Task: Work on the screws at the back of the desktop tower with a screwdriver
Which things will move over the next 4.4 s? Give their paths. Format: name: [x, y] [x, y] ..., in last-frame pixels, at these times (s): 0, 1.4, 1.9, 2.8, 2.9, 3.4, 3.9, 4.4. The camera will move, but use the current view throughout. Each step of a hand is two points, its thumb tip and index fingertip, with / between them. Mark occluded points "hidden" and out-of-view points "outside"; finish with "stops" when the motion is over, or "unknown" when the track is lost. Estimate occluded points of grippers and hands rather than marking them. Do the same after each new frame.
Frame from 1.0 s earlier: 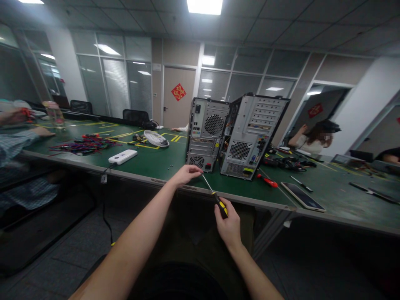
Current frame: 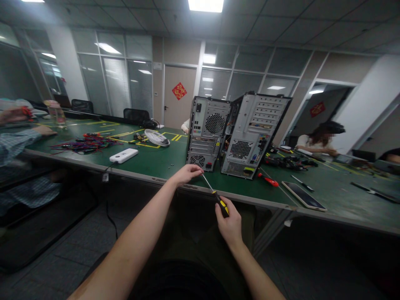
black and yellow screwdriver: [218, 198] [198, 183] [197, 181] [195, 177] [195, 175] [195, 173] [196, 168] [196, 172]
left hand: [205, 173]/[204, 173] [191, 160]/[191, 158] [191, 162]/[189, 156] [190, 162]/[190, 156] [190, 162]/[190, 156] [191, 161]/[190, 155] [189, 161]/[187, 156] unknown
right hand: [218, 205]/[218, 197] [194, 184]/[192, 178] [193, 182]/[191, 176] [192, 177]/[191, 171] [192, 176]/[192, 170] [196, 175]/[191, 171] [196, 172]/[197, 168] [195, 176]/[198, 168]

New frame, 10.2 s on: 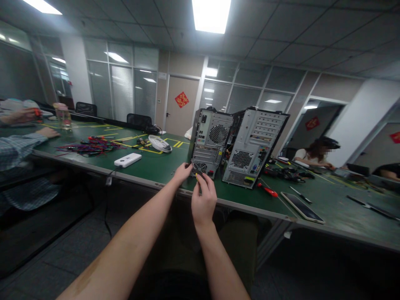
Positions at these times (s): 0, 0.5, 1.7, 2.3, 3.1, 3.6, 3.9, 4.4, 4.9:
black and yellow screwdriver: [198, 176] [197, 176] [198, 174] [201, 178] [200, 181] [198, 180] [199, 179] [198, 180] [202, 183]

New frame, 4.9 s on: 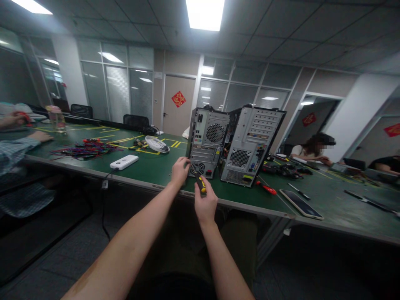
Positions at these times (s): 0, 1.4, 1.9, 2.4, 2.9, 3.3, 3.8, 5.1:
black and yellow screwdriver: [201, 183] [198, 178] [194, 177] [193, 175] [195, 176] [195, 175] [196, 173] [198, 178]
right hand: [197, 185]/[200, 176] [197, 179]/[195, 176] [194, 178]/[192, 176] [196, 178]/[192, 175] [196, 178]/[194, 174] [193, 176]/[192, 172] [195, 176]/[195, 172] [197, 176]/[198, 178]

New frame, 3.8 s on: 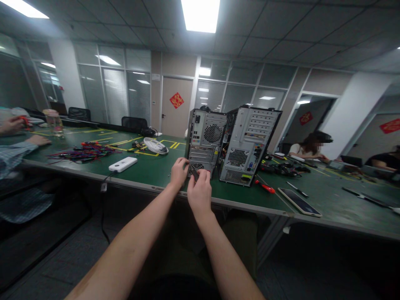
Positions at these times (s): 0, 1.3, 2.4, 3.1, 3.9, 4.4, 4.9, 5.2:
black and yellow screwdriver: [194, 173] [197, 179] [190, 181] stops
right hand: [194, 177]/[194, 173] [195, 177]/[196, 178] [187, 179]/[190, 182] [190, 177]/[193, 181] [190, 185]/[192, 182] [191, 183]/[191, 182] stops

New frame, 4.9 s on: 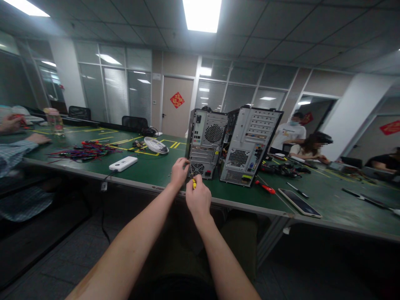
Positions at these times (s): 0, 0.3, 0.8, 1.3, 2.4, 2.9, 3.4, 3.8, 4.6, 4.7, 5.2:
black and yellow screwdriver: [194, 182] [193, 181] [195, 178] [196, 178] [199, 180] stops
right hand: [192, 181]/[192, 181] [191, 181]/[191, 179] [191, 176]/[196, 175] [191, 177]/[196, 175] [196, 180]/[197, 176] [200, 179]/[201, 177] [200, 178]/[201, 176] [199, 178]/[200, 176] [198, 179]/[199, 176] [198, 179]/[198, 176] [196, 176]/[200, 177]

